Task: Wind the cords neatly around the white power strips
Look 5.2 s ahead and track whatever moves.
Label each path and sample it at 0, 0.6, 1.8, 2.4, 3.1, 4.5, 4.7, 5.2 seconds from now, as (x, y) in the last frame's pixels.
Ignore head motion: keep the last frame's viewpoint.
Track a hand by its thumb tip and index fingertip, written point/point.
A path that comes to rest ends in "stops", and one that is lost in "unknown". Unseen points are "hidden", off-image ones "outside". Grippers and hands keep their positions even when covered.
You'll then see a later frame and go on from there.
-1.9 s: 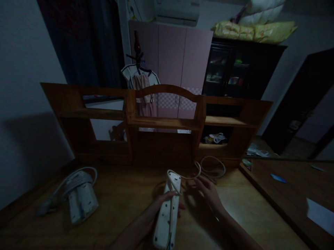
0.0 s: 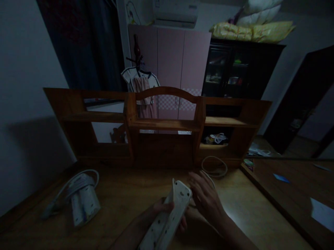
white power strip with cream cord: (168, 217) (158, 209) (152, 192) (173, 211) (161, 190) (166, 205) (175, 210) (175, 211)
left hand: (176, 202)/(187, 212) (168, 184)/(172, 192) (154, 193)/(163, 174) (177, 214)/(190, 204) (165, 194)/(171, 179) (172, 207)/(183, 194) (181, 213)/(191, 203) (175, 214)/(183, 199)
right hand: (193, 193)/(186, 183) (186, 204)/(189, 207) (188, 208)/(187, 207) (196, 202)/(195, 191) (184, 200)/(182, 202) (192, 204)/(193, 202) (197, 204)/(199, 199) (188, 197)/(189, 207)

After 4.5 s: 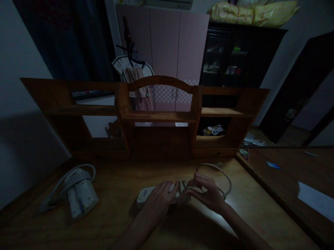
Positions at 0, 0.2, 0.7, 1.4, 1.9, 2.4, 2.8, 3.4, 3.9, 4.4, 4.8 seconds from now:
white power strip with cream cord: (163, 194) (171, 199) (171, 199) (152, 182) (146, 186) (157, 191) (165, 200) (176, 214) (168, 201) (153, 181) (146, 177)
left hand: (168, 195)/(179, 184) (177, 201)/(187, 191) (170, 202)/(178, 188) (156, 183)/(159, 168) (150, 183)/(160, 165) (160, 190)/(172, 173) (176, 203)/(181, 190) (178, 219)/(187, 207) (170, 205)/(177, 188) (159, 179)/(154, 164) (151, 174)/(146, 158)
right hand: (187, 192)/(189, 190) (192, 192)/(195, 187) (184, 185)/(184, 195) (180, 198)/(176, 196) (175, 201)/(177, 201) (183, 197)/(191, 193) (188, 205)/(199, 194) (193, 184)/(196, 187) (185, 184)/(194, 193) (181, 183)/(176, 170) (181, 190)/(174, 179)

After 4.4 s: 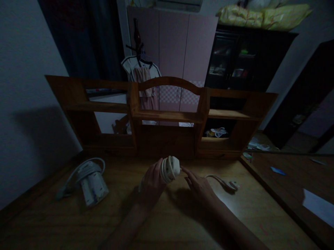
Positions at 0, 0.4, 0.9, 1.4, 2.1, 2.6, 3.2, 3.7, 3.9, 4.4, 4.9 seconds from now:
white power strip with cream cord: (161, 176) (154, 173) (157, 177) (163, 181) (175, 188) (177, 192) (184, 200) (180, 194) (180, 194) (164, 174) (164, 184)
left hand: (167, 175)/(163, 160) (158, 170)/(155, 154) (156, 180)/(164, 162) (162, 185)/(174, 166) (177, 188)/(189, 179) (181, 193)/(191, 183) (185, 203)/(196, 192) (174, 196)/(184, 186) (173, 194)/(183, 185) (174, 176)/(166, 169) (171, 173)/(170, 178)
right hand: (187, 180)/(182, 168) (187, 187)/(180, 176) (187, 198)/(183, 195) (188, 195)/(185, 193) (192, 193)/(195, 186) (193, 189)/(195, 185) (200, 185)/(201, 185) (200, 173)/(195, 175) (200, 174)/(195, 177) (191, 177)/(188, 174) (195, 179)/(190, 182)

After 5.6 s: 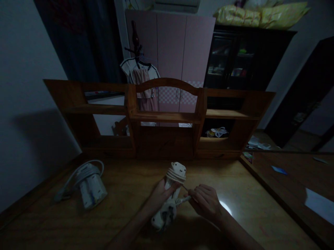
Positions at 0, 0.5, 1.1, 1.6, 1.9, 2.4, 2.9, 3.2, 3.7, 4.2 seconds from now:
white power strip with cream cord: (170, 195) (179, 201) (172, 195) (174, 194) (177, 199) (186, 196) (189, 205) (186, 203) (182, 203) (172, 196)
right hand: (189, 196)/(187, 198) (183, 202)/(186, 209) (198, 173)/(200, 163) (186, 184)/(181, 173) (186, 184)/(183, 171) (190, 187)/(194, 173) (188, 188)/(184, 178) (187, 186)/(182, 176) (195, 174)/(192, 165) (185, 181)/(186, 181)

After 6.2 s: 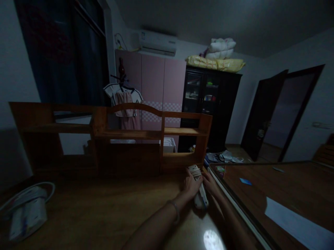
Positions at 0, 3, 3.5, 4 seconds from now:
white power strip with blue sockets: (28, 214) (21, 215) (46, 208) (65, 202)
left hand: (203, 177)/(187, 170) (40, 198)/(24, 190) unknown
right hand: (202, 176)/(200, 176) (149, 199)/(144, 199) unknown

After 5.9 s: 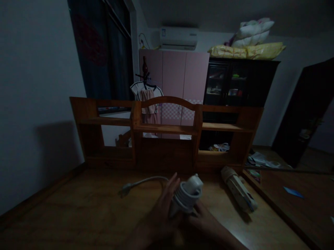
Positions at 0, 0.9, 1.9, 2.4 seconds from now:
white power strip with blue sockets: (184, 199) (184, 203) (187, 205) (185, 194)
left hand: (182, 211)/(178, 181) (170, 191)/(170, 174) (172, 191)/(170, 188) (172, 191)/(168, 183)
right hand: (184, 217)/(180, 197) (190, 195)/(188, 182) (189, 208)/(189, 180) (192, 203)/(186, 183)

